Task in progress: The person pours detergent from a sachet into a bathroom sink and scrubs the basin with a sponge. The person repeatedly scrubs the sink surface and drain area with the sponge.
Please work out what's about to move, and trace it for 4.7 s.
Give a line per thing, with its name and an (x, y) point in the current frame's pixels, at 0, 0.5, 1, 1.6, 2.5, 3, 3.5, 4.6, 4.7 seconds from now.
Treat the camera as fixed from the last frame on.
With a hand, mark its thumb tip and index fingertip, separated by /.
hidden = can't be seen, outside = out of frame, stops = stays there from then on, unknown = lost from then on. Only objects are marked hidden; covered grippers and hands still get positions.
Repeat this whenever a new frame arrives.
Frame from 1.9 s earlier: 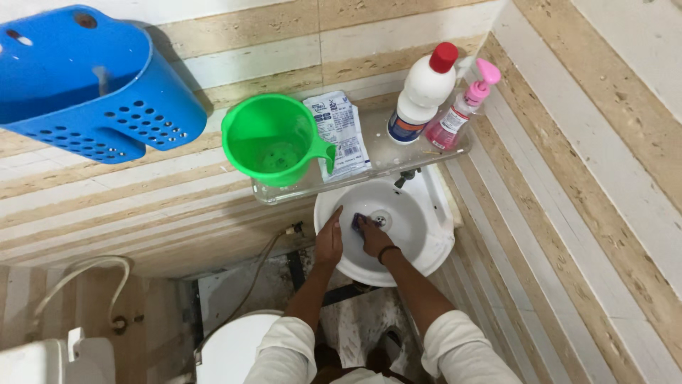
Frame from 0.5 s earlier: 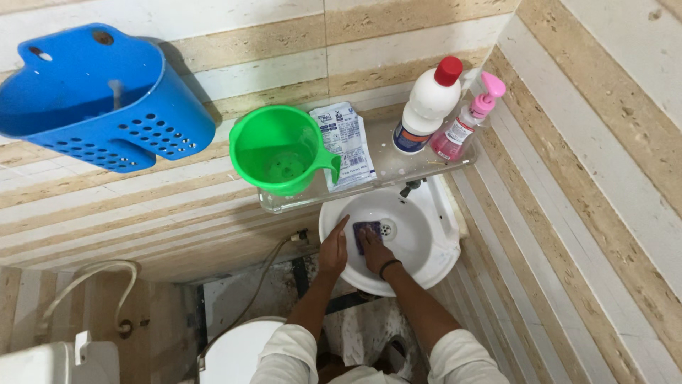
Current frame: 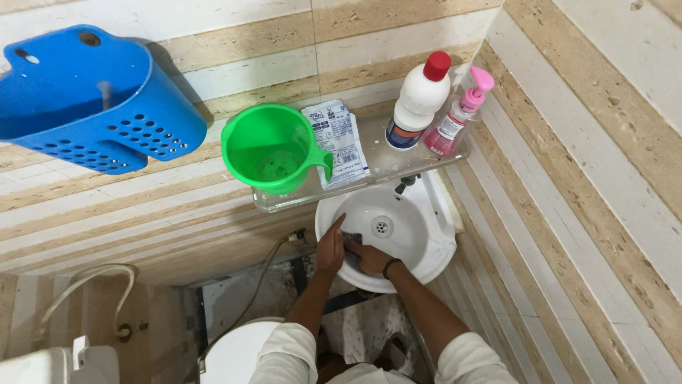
dark purple scrub sponge: (353, 242) (353, 228) (379, 249) (351, 233) (358, 245) (356, 250) (361, 259) (355, 253) (371, 257)
right hand: (361, 258)/(344, 239) (354, 249)/(347, 224) (381, 258)/(383, 255) (348, 253)/(341, 230) (350, 261)/(346, 250) (365, 267)/(348, 254) (363, 269)/(362, 262) (363, 262)/(358, 256) (378, 263)/(376, 259)

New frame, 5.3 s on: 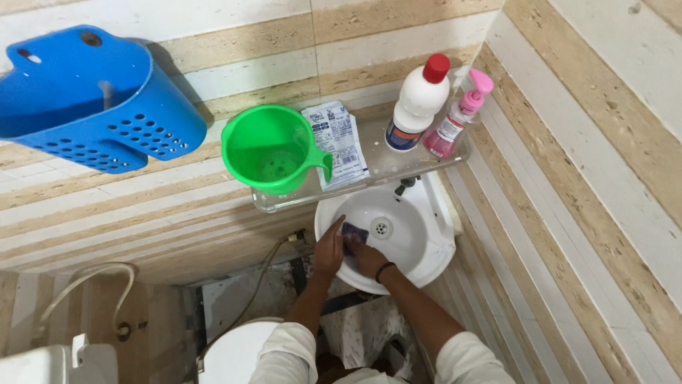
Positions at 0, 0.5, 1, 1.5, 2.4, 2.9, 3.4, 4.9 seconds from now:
dark purple scrub sponge: (354, 235) (373, 215) (395, 229) (352, 238) (377, 198) (361, 209) (340, 219) (347, 239)
left hand: (338, 230)/(343, 216) (339, 231)/(343, 217) (339, 230)/(344, 217) (338, 232)/(344, 218) (338, 229)/(344, 215) (339, 232)/(341, 215) (335, 227)/(332, 207) (335, 230)/(335, 208)
right hand: (356, 258)/(346, 240) (371, 228)/(370, 210) (383, 244)/(387, 243) (358, 261)/(344, 243) (381, 224)/(384, 197) (338, 227)/(352, 202) (339, 247)/(334, 224) (343, 258)/(342, 253)

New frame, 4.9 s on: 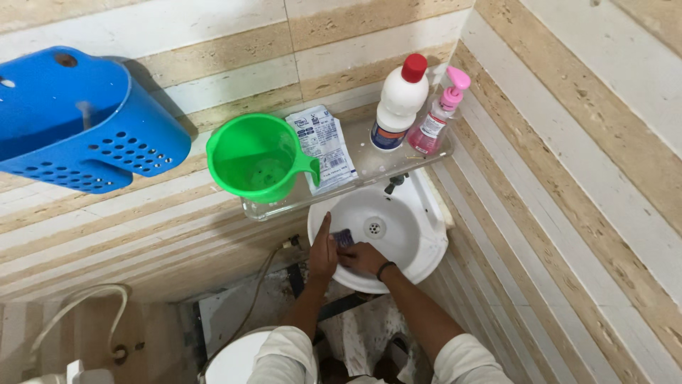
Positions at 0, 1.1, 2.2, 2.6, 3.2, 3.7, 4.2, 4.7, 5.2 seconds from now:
dark purple scrub sponge: (343, 241) (339, 226) (339, 225) (348, 221) (351, 259) (347, 242) (354, 220) (348, 243) (354, 263)
right hand: (340, 260)/(339, 254) (332, 239)/(333, 216) (335, 246)/(331, 223) (340, 239)/(337, 213) (360, 268)/(346, 266) (351, 260)/(336, 249) (360, 240)/(346, 222) (354, 258)/(339, 251) (367, 271)/(357, 268)

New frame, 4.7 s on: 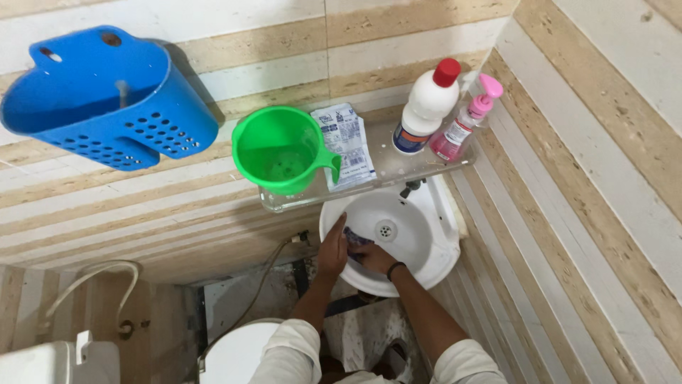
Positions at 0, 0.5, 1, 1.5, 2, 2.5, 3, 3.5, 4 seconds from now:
dark purple scrub sponge: (356, 242) (361, 262) (352, 230) (353, 247) (377, 263) (365, 243) (371, 219) (390, 228) (366, 252)
right hand: (361, 258)/(346, 249) (373, 272)/(363, 268) (346, 245)/(337, 235) (350, 247)/(341, 245) (381, 273)/(375, 269) (367, 262)/(350, 246) (365, 237)/(370, 215) (376, 244)/(393, 233) (363, 263)/(374, 260)

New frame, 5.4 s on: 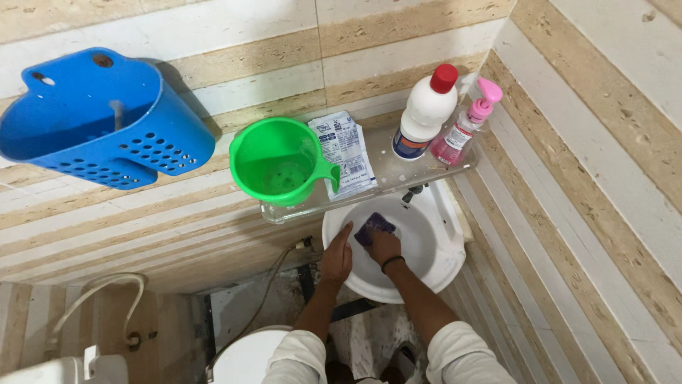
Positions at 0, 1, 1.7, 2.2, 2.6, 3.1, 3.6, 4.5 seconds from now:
dark purple scrub sponge: (373, 229) (401, 244) (373, 226) (362, 253) (394, 256) (382, 254) (358, 225) (363, 254)
right hand: (367, 247)/(370, 235) (397, 253)/(396, 255) (372, 239)/(369, 221) (372, 265)/(357, 255) (399, 259)/(401, 260) (380, 267)/(381, 262) (354, 239)/(355, 226) (374, 263)/(359, 260)

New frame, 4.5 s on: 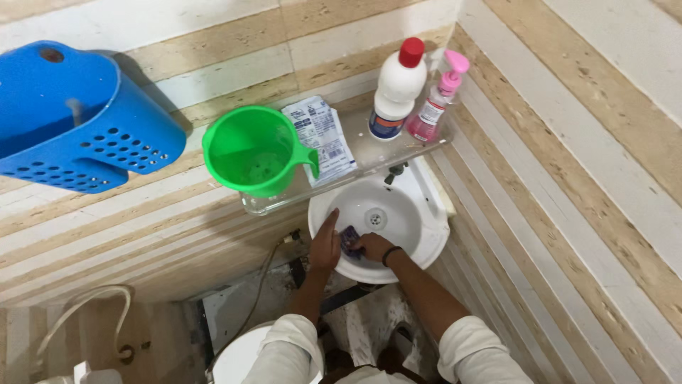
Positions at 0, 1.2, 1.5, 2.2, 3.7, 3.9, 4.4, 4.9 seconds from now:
dark purple scrub sponge: (351, 241) (351, 233) (348, 225) (361, 207) (364, 247) (363, 242) (374, 248) (376, 219)
right hand: (363, 249)/(348, 248) (353, 245)/(353, 236) (347, 236)/(345, 221) (365, 217)/(354, 204) (367, 255)/(369, 249) (365, 256)/(364, 247) (378, 255)/(373, 252) (388, 229)/(387, 228)

